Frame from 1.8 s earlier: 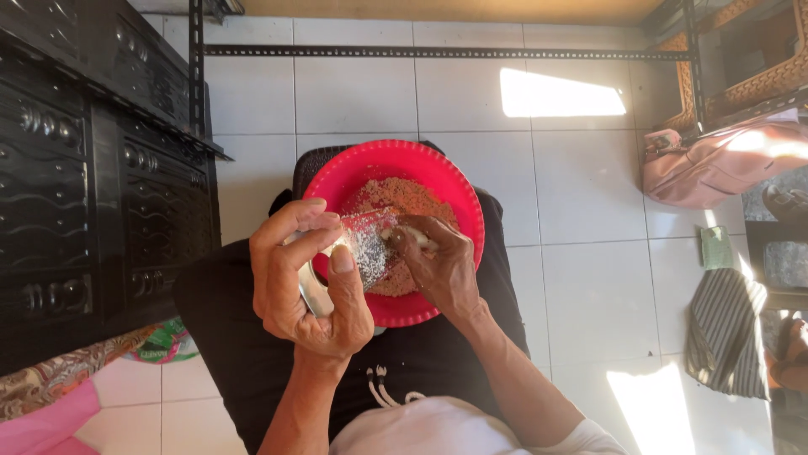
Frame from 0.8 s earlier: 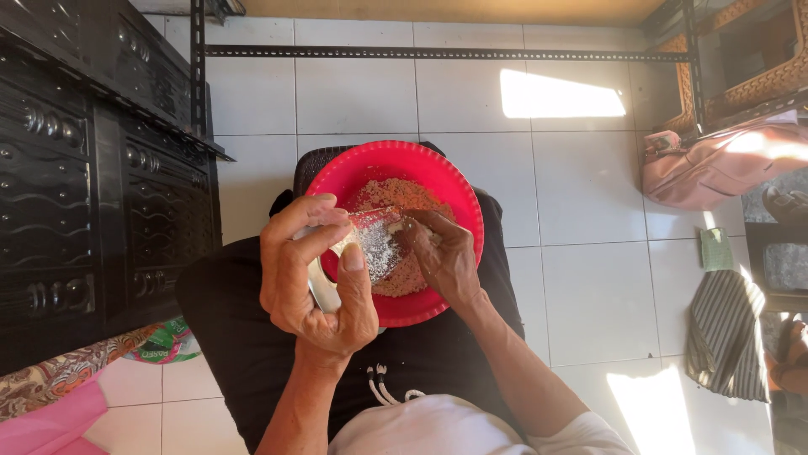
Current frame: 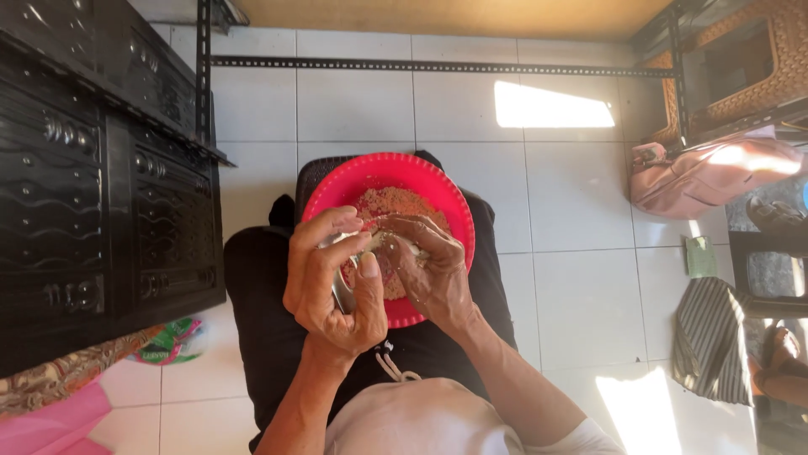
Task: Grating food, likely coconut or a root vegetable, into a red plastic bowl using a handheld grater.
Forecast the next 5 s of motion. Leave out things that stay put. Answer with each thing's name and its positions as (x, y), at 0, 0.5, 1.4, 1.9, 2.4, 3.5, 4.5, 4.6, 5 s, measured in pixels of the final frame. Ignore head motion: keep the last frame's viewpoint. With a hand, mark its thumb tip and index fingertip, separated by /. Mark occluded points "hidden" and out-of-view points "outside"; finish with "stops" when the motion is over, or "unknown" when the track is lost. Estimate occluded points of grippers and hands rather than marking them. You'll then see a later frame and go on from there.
flat metal grater: (352, 269) (350, 257) (348, 241) (352, 238) (354, 234) (356, 230) (359, 232) stops
small pale food piece: (376, 241) (374, 237) (380, 230) (390, 233) (391, 226) (397, 242) (408, 243) (400, 237) (396, 230)
left hand: (371, 249)/(363, 234) (366, 242)/(358, 229) (340, 232)/(336, 223) (339, 226)/(337, 217) (340, 224)/(338, 215) (334, 215)/(335, 207) (339, 220)/(340, 215) (339, 219)/(340, 213) (344, 219)/(348, 208)
right hand: (390, 242)/(383, 221) (388, 238)/(384, 218) (395, 223)/(395, 219) (401, 222)/(399, 228) (406, 216)/(405, 227) (415, 234)/(412, 240) (417, 227)/(421, 236) (416, 227)/(414, 241) (414, 221)/(409, 230)

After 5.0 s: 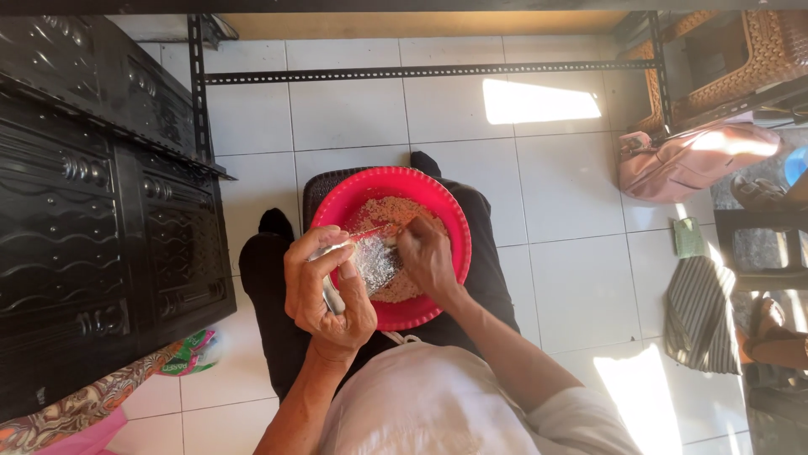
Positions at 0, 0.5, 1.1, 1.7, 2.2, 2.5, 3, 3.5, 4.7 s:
small pale food piece: (391, 241) (373, 243) (375, 239) (380, 247) (377, 249) (382, 259) (369, 272) (379, 269) (378, 249)
left hand: (346, 252)/(349, 243) (360, 262)/(356, 250) (363, 264)/(360, 252) (352, 259)/(352, 245) (343, 260)/(345, 247) (339, 253)/(341, 242) (342, 251)/(343, 242) (335, 250)/(338, 242) (342, 258)/(346, 245)
right hand: (407, 232)/(404, 240) (391, 232)/(386, 231) (394, 229)/(388, 233) (396, 239)/(394, 240) (391, 234)/(388, 239) (402, 249)/(396, 250) (384, 260)/(384, 256) (402, 253)/(400, 261) (398, 234)/(397, 245)

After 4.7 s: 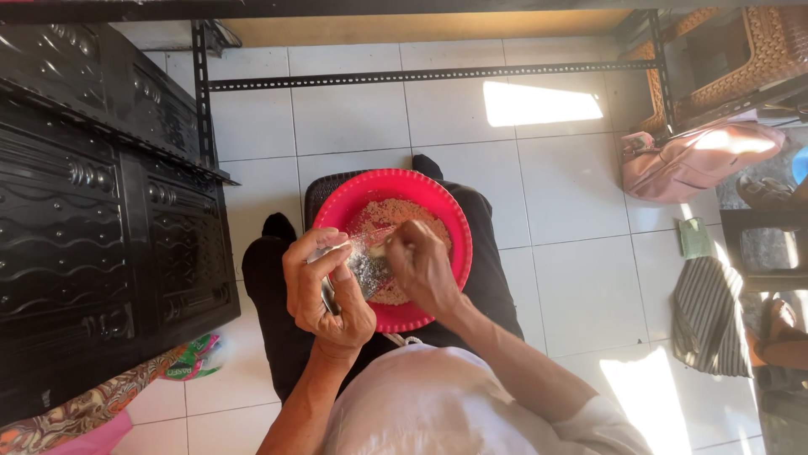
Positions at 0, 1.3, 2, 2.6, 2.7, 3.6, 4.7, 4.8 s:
small pale food piece: (379, 250) (372, 243) (387, 240) (396, 236) (389, 237) (370, 267) (395, 244) (394, 243)
right hand: (398, 235)/(398, 246) (394, 229)/(394, 236) (404, 228)/(404, 236) (410, 226)/(410, 231) (405, 233)/(408, 239) (388, 252)/(387, 257) (413, 235)/(412, 244) (412, 233)/(414, 243)

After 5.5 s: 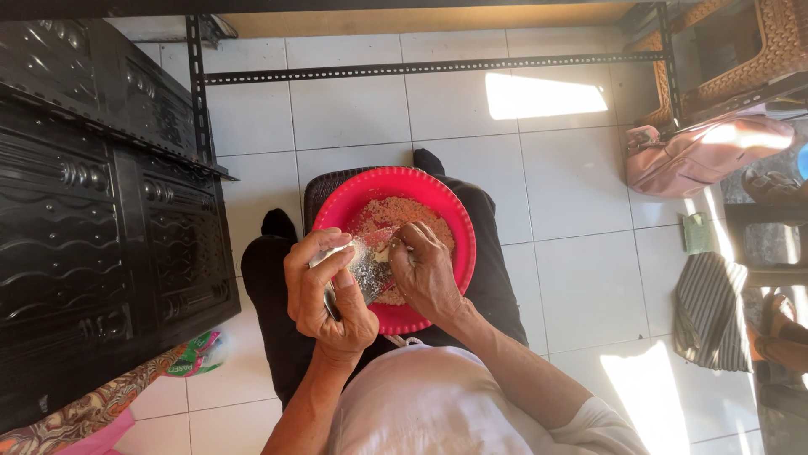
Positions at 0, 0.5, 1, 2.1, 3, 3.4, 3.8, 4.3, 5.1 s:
flat metal grater: (361, 268) (356, 269) (359, 271) (366, 268) (362, 269) (364, 267) (363, 269) (366, 264) (349, 251)
small pale food piece: (381, 255) (386, 252) (379, 258) (400, 243) (390, 250) (392, 254) (391, 249) (395, 250) (387, 242)
left hand: (344, 262)/(348, 249) (336, 258)/(340, 248) (345, 261)/(347, 247) (345, 263)/(348, 250) (343, 261)/(345, 248) (349, 261)/(349, 247) (344, 261)/(346, 247) (349, 260)/(351, 247) (329, 250)/(333, 234)
right hand: (399, 245)/(396, 249) (405, 244)/(402, 247) (400, 245)/(397, 249) (416, 235)/(417, 243) (408, 239)/(407, 245) (412, 242)/(416, 250) (408, 237)/(406, 243) (410, 238)/(417, 249) (406, 235)/(405, 239)

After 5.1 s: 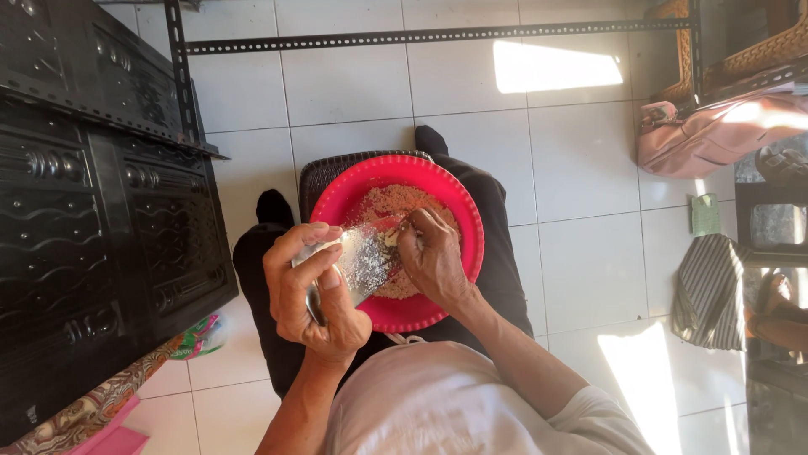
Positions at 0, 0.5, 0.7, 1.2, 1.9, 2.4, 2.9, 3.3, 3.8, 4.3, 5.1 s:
flat metal grater: (352, 263) (363, 274) (368, 280) (373, 288) (371, 295) (383, 283) (382, 289) (361, 290) (361, 299) (364, 285) (363, 281)
small pale food piece: (391, 239) (394, 237) (395, 235) (406, 239) (396, 254) (399, 238) (398, 238) (372, 260) (380, 242) (404, 239) (386, 263)
left hand: (329, 262)/(334, 244) (342, 267)/(347, 252) (346, 276)/(348, 261) (343, 283)/(346, 267) (345, 285)/(347, 272) (359, 274)/(343, 256) (361, 280)/(352, 267) (360, 288)/(353, 277) (349, 291)/(347, 281) (341, 282)/(335, 272) (337, 271)/(340, 263)
right hand: (411, 231)/(410, 235) (414, 227)/(410, 234) (418, 224)/(420, 231) (424, 230)/(424, 240) (415, 247)/(415, 255) (414, 233)/(416, 241) (407, 237)/(414, 241) (392, 249)/(391, 252) (404, 227)/(402, 233) (423, 230)/(424, 239) (407, 254)/(406, 256)

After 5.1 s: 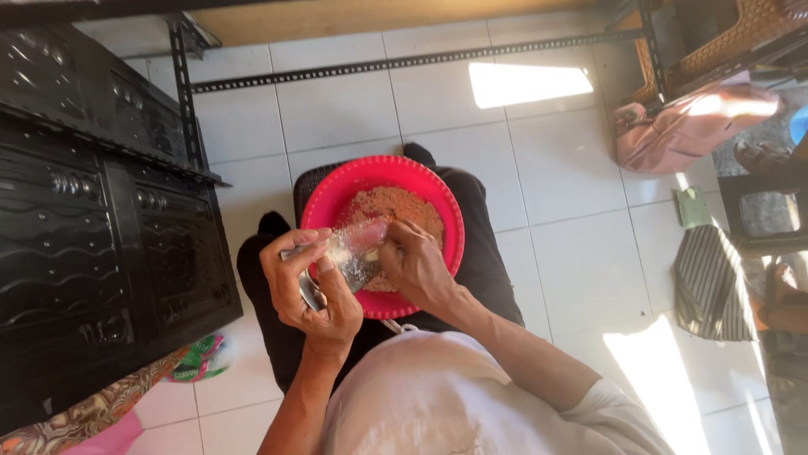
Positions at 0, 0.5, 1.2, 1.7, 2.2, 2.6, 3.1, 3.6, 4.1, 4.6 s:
flat metal grater: (343, 259) (347, 264) (345, 273) (350, 266) (347, 279) (340, 283) stops
small pale food piece: (372, 255) (390, 230) (379, 236) (390, 232) (394, 243) (392, 255) (389, 259) (389, 259) (368, 272) (360, 279)
left hand: (320, 252)/(321, 243) (321, 260)/(319, 252) (329, 269)/(326, 255) (334, 262)/(320, 251) (343, 292)/(280, 256) (327, 290)/(285, 269) (324, 287)/(288, 268) (325, 284)/(286, 264) (329, 283)/(295, 261) (338, 288)/(301, 267)
right hand: (391, 245)/(391, 249) (405, 218)/(406, 225) (398, 225)/(401, 233) (408, 221)/(410, 229) (406, 229)/(410, 233) (402, 242)/(403, 242) (403, 248)/(405, 249) (405, 247)/(407, 250) (384, 257)/(381, 257) (377, 259)/(377, 261)

